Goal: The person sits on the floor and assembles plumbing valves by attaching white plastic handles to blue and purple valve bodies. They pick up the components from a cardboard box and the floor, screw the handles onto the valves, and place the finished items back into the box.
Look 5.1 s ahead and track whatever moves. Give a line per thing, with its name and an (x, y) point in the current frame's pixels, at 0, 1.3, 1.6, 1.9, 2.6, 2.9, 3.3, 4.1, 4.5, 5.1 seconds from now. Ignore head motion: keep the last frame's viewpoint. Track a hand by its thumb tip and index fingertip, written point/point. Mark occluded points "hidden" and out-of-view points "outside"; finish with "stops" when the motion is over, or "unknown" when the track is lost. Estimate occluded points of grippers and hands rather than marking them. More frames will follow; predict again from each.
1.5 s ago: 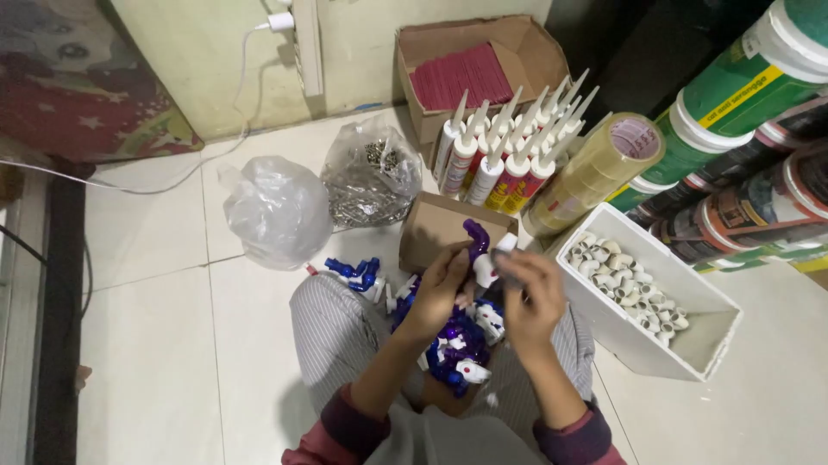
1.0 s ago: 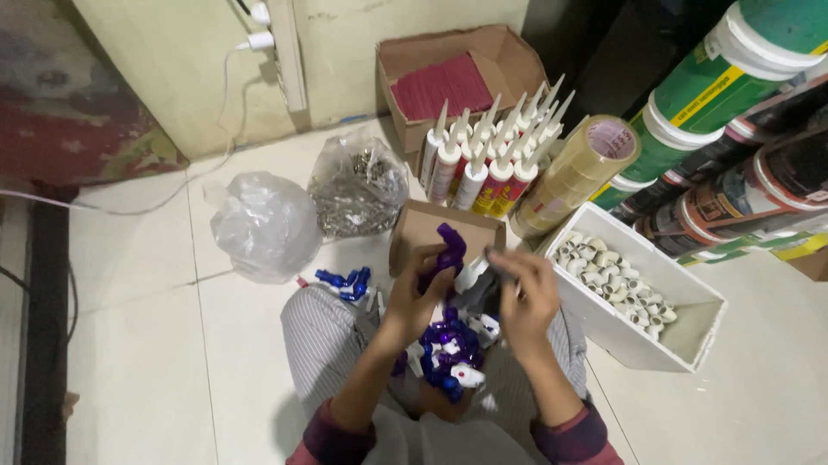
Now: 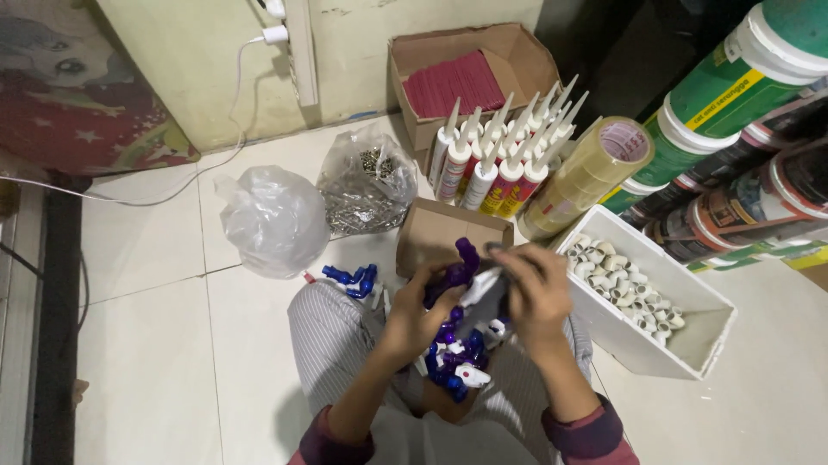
purple plastic valve with white handle: (462, 271) (458, 272) (456, 272) (453, 277) (468, 264) (464, 263) (467, 261) (487, 248) (512, 262) (514, 273)
dark gray cloth: (488, 297) (486, 283) (482, 284) (476, 279) (484, 285) (476, 291) (470, 289) (506, 299) (531, 294) (531, 296)
left hand: (465, 288)/(457, 262) (454, 269)/(457, 252) (430, 254)/(463, 277) (432, 250)/(470, 291) (460, 256)/(481, 246) (444, 254)/(459, 246) (449, 254)/(456, 245) (496, 256)/(499, 244) (507, 264)/(524, 241) (508, 279)/(518, 248)
right hand: (511, 260)/(498, 252) (480, 274)/(478, 268) (478, 279)/(473, 273) (487, 279)/(476, 270) (493, 276)/(481, 274) (485, 277)/(473, 276) (465, 291)/(455, 290) (506, 292)/(500, 288) (543, 285)/(540, 279) (531, 275)/(535, 267)

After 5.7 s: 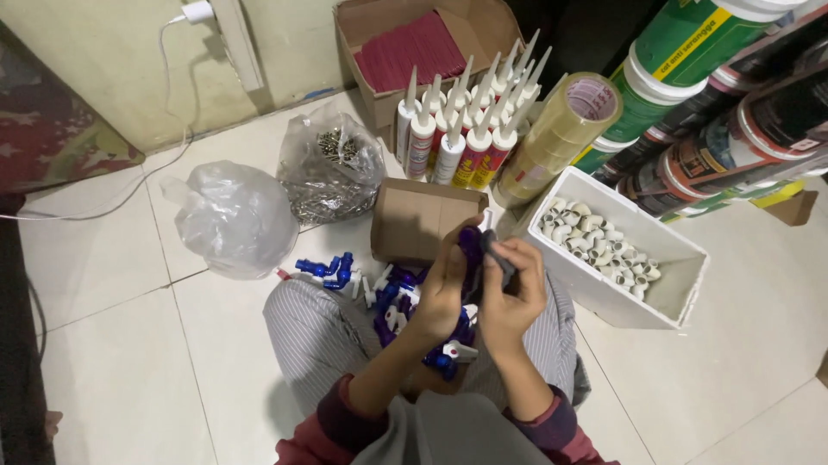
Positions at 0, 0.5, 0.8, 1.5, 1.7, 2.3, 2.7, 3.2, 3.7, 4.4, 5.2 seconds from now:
purple plastic valve with white handle: (472, 244) (445, 239) (457, 242) (437, 237) (446, 235) (416, 241) (424, 252) (430, 257) (420, 262) (421, 263) (451, 229)
dark gray cloth: (493, 258) (459, 285) (461, 277) (459, 305) (459, 276) (455, 272) (456, 322) (490, 253) (437, 297) (423, 306) hidden
left hand: (456, 246)/(480, 215) (429, 237)/(449, 208) (437, 244)/(448, 211) (427, 245)/(404, 214) (439, 245)/(420, 212) (429, 248)/(405, 235) (446, 271)/(414, 253) (429, 265)/(442, 276) (419, 257)/(447, 267) (404, 257)/(436, 258) (444, 226)/(431, 233)
right hand: (489, 251)/(493, 247) (460, 279)/(455, 278) (463, 271)/(456, 272) (486, 277)/(478, 275) (458, 269)/(452, 262) (446, 283)/(455, 273) (459, 276)/(451, 290) (492, 243)/(499, 227) (452, 291)/(426, 290) (432, 295)/(409, 299) (458, 237)/(465, 241)

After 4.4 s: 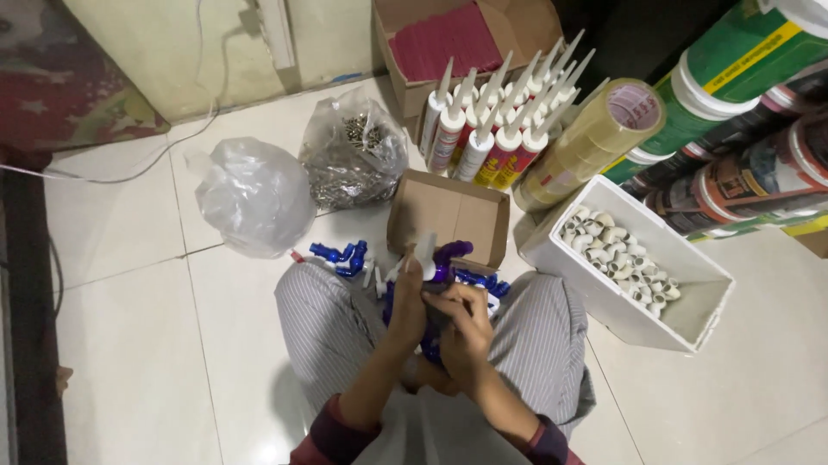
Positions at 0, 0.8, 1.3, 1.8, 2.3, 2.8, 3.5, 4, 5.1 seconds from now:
purple plastic valve with white handle: (439, 262) (468, 228) (478, 218) (485, 211) stops
blue plastic valve with white handle: hidden hidden hidden (453, 302) (457, 306) (485, 262) (452, 283) (419, 262) (421, 281)
dark gray cloth: (439, 307) hidden hidden hidden hidden (517, 283) (545, 279) (434, 308) (454, 269)
left hand: (422, 255)/(454, 259) (462, 226)/(447, 231) (470, 218)/(460, 220) (434, 266)/(436, 267) (456, 306)/(457, 300) (448, 281)/(445, 268) (442, 291)/(457, 258) (396, 258)/(428, 234) (408, 307)/(411, 275)
right hand: (448, 297)/(425, 298) (474, 238)/(481, 242) (472, 241)/(483, 226) (488, 289)/(487, 282) (466, 318)/(466, 300) (507, 290)/(525, 246) (545, 270)/(566, 272) (437, 310)/(420, 291) (476, 269)/(462, 245)

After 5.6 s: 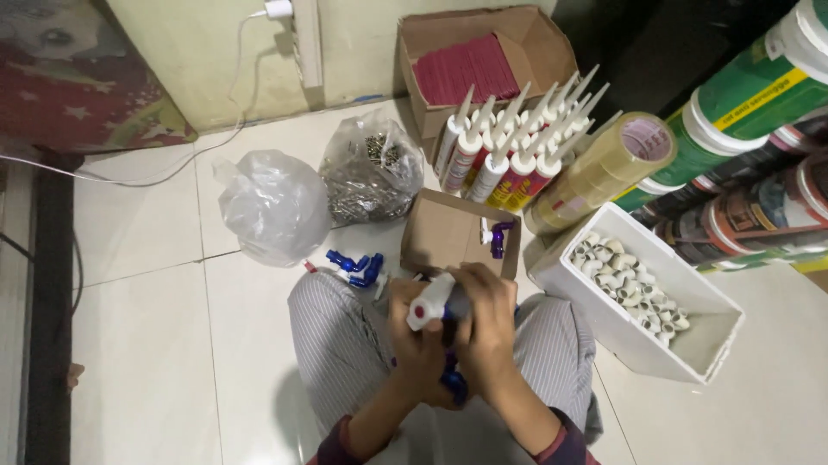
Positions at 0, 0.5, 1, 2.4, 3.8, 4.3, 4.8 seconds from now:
blue plastic valve with white handle: (441, 307) (428, 291) (427, 278) (429, 296) (471, 270) (456, 267) (449, 260)
dark gray cloth: (461, 304) (491, 291) (483, 299) (501, 308) (517, 271) (506, 272) (479, 323)
left hand: (432, 326)/(434, 299) (396, 272)/(428, 266) (399, 260)/(434, 261) (400, 278)/(419, 275) (472, 281)/(475, 248) (426, 263)/(458, 242) (416, 245)/(460, 248)
right hand: (472, 303)/(459, 271) (507, 266)/(495, 255) (507, 286)/(497, 275) (484, 297)/(499, 294) (506, 261)/(514, 248) (473, 302)/(472, 301) (475, 314)/(482, 310)

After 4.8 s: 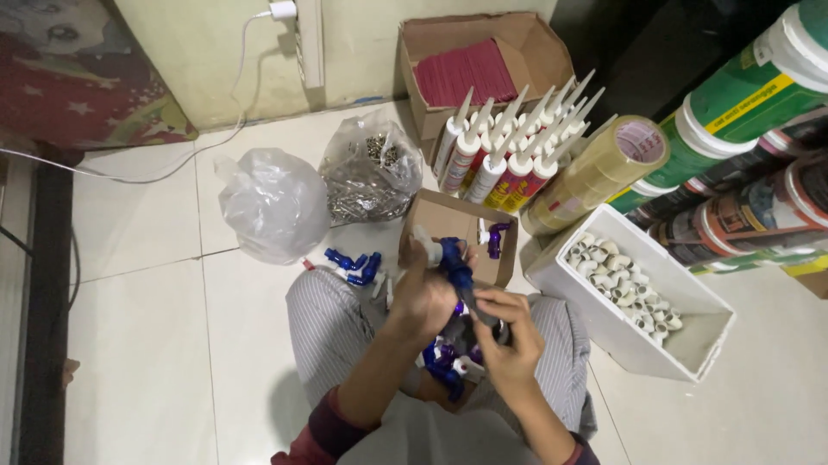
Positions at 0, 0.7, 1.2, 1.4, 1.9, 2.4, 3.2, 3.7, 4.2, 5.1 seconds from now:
blue plastic valve with white handle: (448, 256) (438, 257) (447, 250) (464, 238) (445, 236) (468, 239) (468, 247) (463, 262) (474, 262) (473, 274)
dark gray cloth: (476, 318) (486, 302) (484, 315) (537, 265) (500, 257) (473, 307) (483, 301) (506, 286) (479, 303) (494, 296)
left hand: (416, 241)/(459, 245) (425, 261)/(425, 248) (462, 268)/(447, 256) (465, 256)/(451, 247) (441, 241)/(432, 227) (481, 253)/(458, 240) (469, 254)/(470, 238) (444, 251)/(485, 252) (450, 247)/(490, 260) (458, 256)/(485, 220)
right hand: (472, 310)/(480, 304) (477, 292)/(475, 294) (507, 270)/(507, 260) (493, 288)/(491, 282) (514, 258)/(506, 258) (503, 263)/(490, 261) (487, 281)/(482, 277) (528, 261)/(520, 257) (492, 307)/(479, 293) (506, 274)/(504, 273)

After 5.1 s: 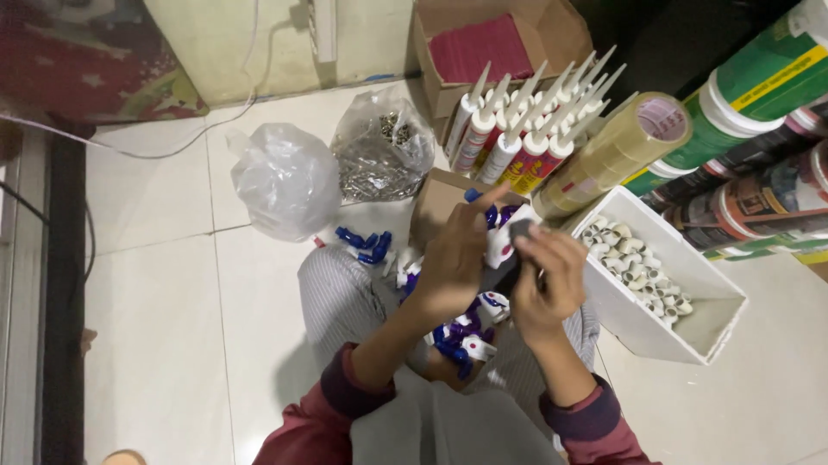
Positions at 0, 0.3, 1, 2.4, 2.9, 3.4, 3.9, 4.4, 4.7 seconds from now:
blue plastic valve with white handle: (492, 236) (491, 239) (418, 244) (374, 258) (377, 256) (366, 261) (370, 253) (444, 278) (456, 275)
dark gray cloth: (510, 262) (517, 256) (443, 263) (386, 270) (395, 253) (393, 240) (386, 281) (423, 290) hidden
left hand: (478, 217)/(505, 183) (470, 224)/(469, 183) (395, 240)/(393, 215) (345, 246)/(346, 225) (390, 263)/(379, 221) (326, 242)/(358, 237) (318, 247)/(341, 227) (391, 243)/(381, 215) (428, 265)/(451, 253)
right hand: (523, 241)/(521, 240) (529, 239)/(526, 242) (451, 275)/(434, 277) (396, 254)/(385, 260) (407, 226)/(401, 229) (383, 273)/(364, 270) (395, 280)/(382, 286) (417, 258)/(417, 249) (453, 261)/(453, 251)

